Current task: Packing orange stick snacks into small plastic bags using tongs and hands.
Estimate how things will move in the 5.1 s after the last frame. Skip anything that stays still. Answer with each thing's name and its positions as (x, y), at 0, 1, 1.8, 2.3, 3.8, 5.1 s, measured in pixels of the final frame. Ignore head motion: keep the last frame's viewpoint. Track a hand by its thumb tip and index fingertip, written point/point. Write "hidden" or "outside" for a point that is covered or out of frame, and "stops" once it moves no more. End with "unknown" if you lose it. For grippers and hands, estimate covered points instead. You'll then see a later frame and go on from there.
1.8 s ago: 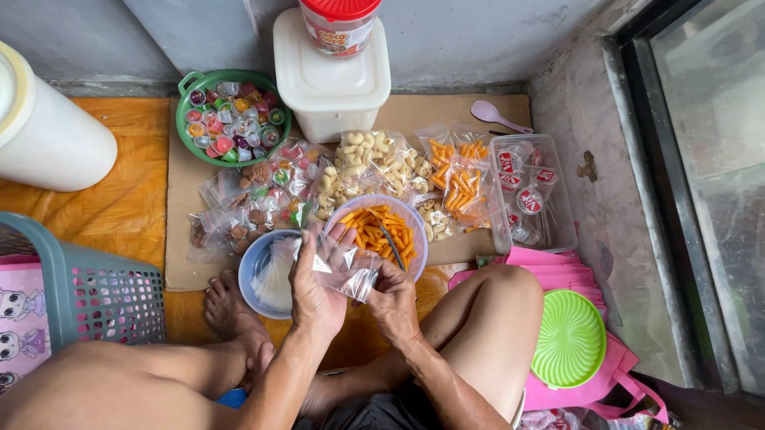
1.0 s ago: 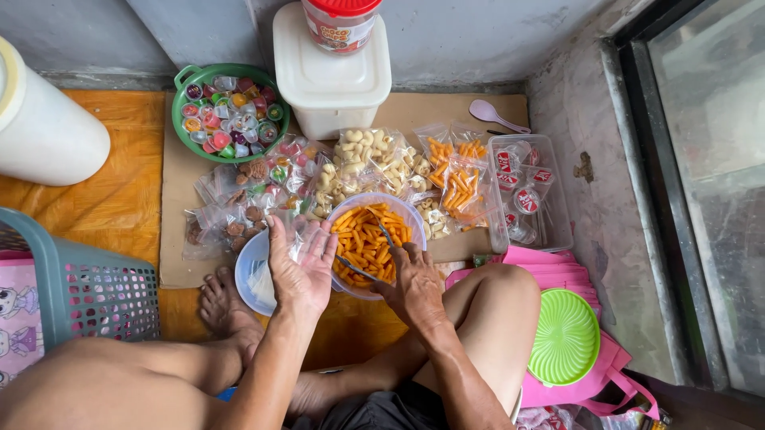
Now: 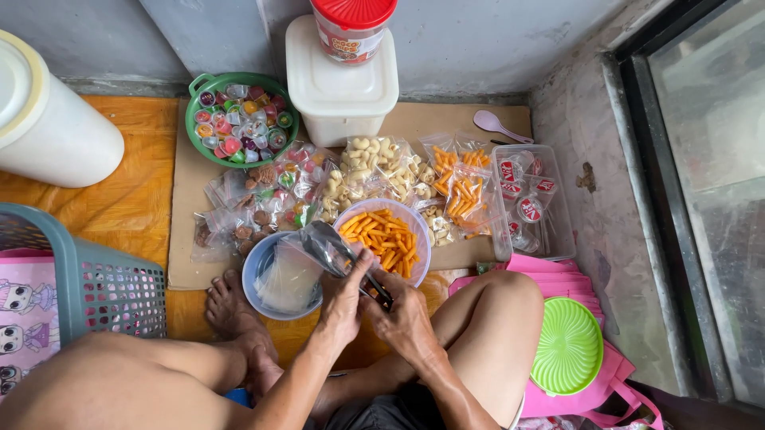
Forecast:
small clear plastic bag: (313, 248) (281, 232) (293, 235) (307, 236) (301, 240) (300, 235)
metal tongs: (350, 268) (414, 235) (403, 242) (392, 288) (415, 276) (401, 240)
left hand: (367, 255)/(363, 248) (303, 216)/(310, 227) (303, 217)/(313, 232) (294, 216)/(322, 219) (297, 214)/(314, 227) (297, 215)/(316, 227)
right hand: (367, 300)/(370, 265) (432, 266)/(436, 252) (418, 269)/(417, 253) (416, 320)/(414, 291) (437, 298)/(432, 276) (432, 256)/(424, 248)

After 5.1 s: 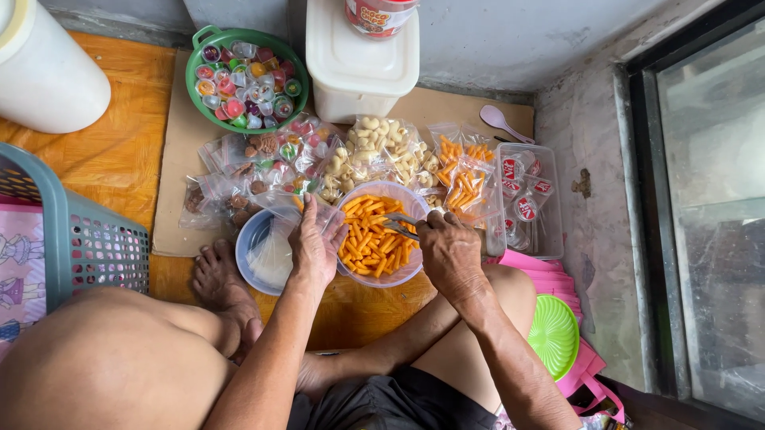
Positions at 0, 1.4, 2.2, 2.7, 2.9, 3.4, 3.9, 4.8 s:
small clear plastic bag: (305, 213) (335, 217) (310, 215) (322, 216) (317, 216) (310, 215) (315, 218) (341, 220)
metal tongs: (404, 227) (379, 246) (424, 253) (411, 235) (413, 239) (434, 258) (408, 255) (396, 246)
left hand: (305, 191)/(320, 205) (323, 202)/(351, 209) (308, 188)/(323, 196) (318, 188)/(327, 197) (312, 189)/(322, 198) (294, 193)/(305, 190) (300, 190)/(322, 203) (347, 192)/(356, 206)
right hand: (433, 246)/(426, 237) (406, 276)/(397, 240) (453, 282)/(448, 251) (432, 258)/(428, 248) (439, 261)/(430, 247) (457, 282)/(456, 255) (452, 279)/(436, 253) (429, 271)/(420, 243)

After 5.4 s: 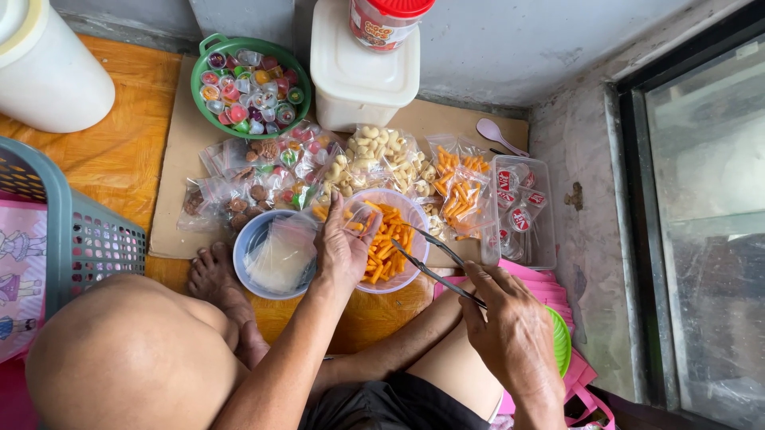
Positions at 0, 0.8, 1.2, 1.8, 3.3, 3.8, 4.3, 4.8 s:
small clear plastic bag: (341, 216) (333, 216) (329, 215) (338, 216) (330, 220) (309, 216) (311, 217) (338, 222)
metal tongs: (439, 265) (408, 244) (437, 271) (407, 261) (400, 260) (401, 267) (399, 275) (400, 259)
left hand: (336, 195)/(340, 189) (337, 189)/(329, 201) (293, 202)/(319, 192) (333, 195)/(343, 194) (336, 199)/(322, 204) (309, 193)/(314, 194) (311, 190)/(319, 200) (337, 199)/(349, 203)
right hand: (464, 301)/(467, 265) (434, 262)/(426, 249) (459, 303)/(461, 271) (429, 292)/(428, 262) (421, 288)/(418, 259) (422, 295)/(424, 267) (415, 298)/(417, 280) (424, 293)/(426, 257)

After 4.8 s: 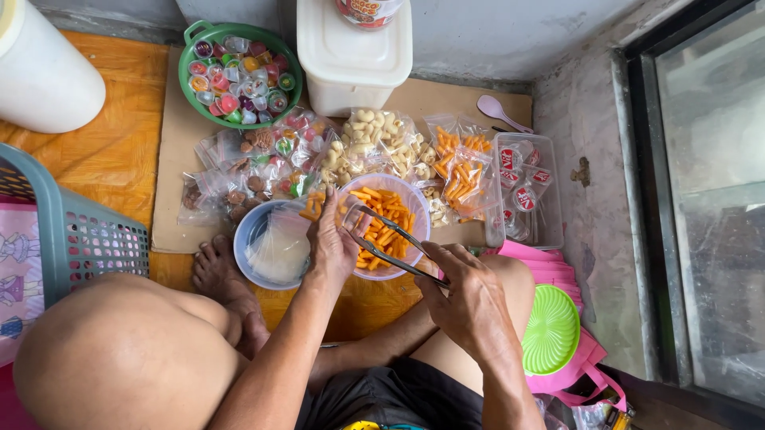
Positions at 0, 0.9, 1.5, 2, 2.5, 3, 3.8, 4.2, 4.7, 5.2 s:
small clear plastic bag: (332, 211) (312, 205) (340, 199) (330, 199) (314, 202) stops
metal tongs: (394, 246) (391, 247) (401, 248) (395, 243) (384, 250) (431, 256) (385, 260) (375, 258) stops
left hand: (329, 188)/(343, 191) (301, 178)/(311, 185) (318, 170)/(341, 182) (331, 178)/(341, 180) (314, 175)/(318, 182) stops
right hand: (420, 280)/(421, 243) (408, 269)/(410, 250) (415, 285)/(425, 257) (415, 279)/(419, 246) (392, 275)/(402, 259) (449, 285)/(453, 256) (419, 273)/(404, 264) (413, 267)/(394, 263) stops

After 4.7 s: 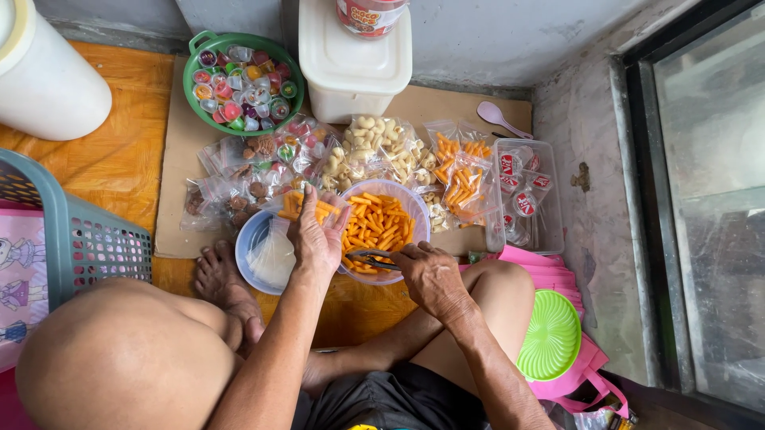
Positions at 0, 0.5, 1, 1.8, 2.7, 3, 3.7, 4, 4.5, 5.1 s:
small clear plastic bag: (311, 209) (310, 208) (309, 210) (328, 208) (391, 206) (394, 233) (392, 247) (390, 254) (394, 250) (390, 248)
metal tongs: (374, 259) (378, 260) (413, 257) (394, 236) (408, 248) stops
left hand: (308, 183)/(314, 193) (309, 182)/(315, 191) (296, 185)/(306, 186) (316, 182)/(326, 185) (370, 194)/(365, 178) (390, 234)/(374, 211) (389, 229)/(386, 223) (393, 233)/(380, 215) (400, 237)/(385, 207) (398, 237)/(383, 204)
right hand: (409, 267)/(395, 265) (413, 270)/(395, 264) (431, 284)/(428, 256) (400, 263)/(416, 241) (430, 220)/(436, 226) (434, 217)/(436, 220) (424, 232)/(433, 222) (420, 234)/(429, 222) (419, 231)/(427, 222) (405, 238)/(420, 226)

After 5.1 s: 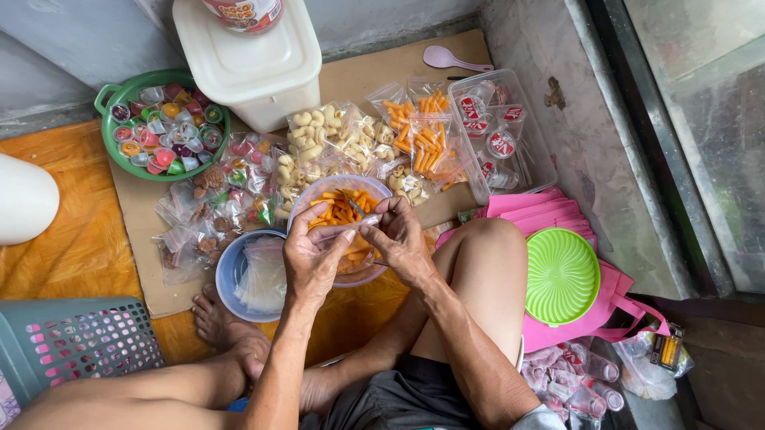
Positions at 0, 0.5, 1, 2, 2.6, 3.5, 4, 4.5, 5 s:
small clear plastic bag: (349, 246) (348, 248) (353, 248) (347, 234) (411, 185) (439, 176) stops
small clear plastic bag: hidden hidden hidden hidden (259, 279) (272, 264) (280, 270) (271, 274) (261, 260)
left hand: (351, 233)/(327, 203) (348, 235)/(323, 203) (338, 234)/(313, 202) (309, 216)/(292, 206) (343, 227)/(325, 218) (284, 282)/(244, 277) (272, 274)/(262, 277) (252, 286)/(248, 284) (256, 255)/(240, 250)
right hand: (361, 231)/(374, 213) (355, 235)/(370, 216) (368, 226)/(386, 212) (340, 253)/(357, 233) (417, 186)/(417, 176) (439, 199)/(462, 177) (435, 203)/(458, 179) (431, 209)/(452, 183) (395, 202)/(406, 172)

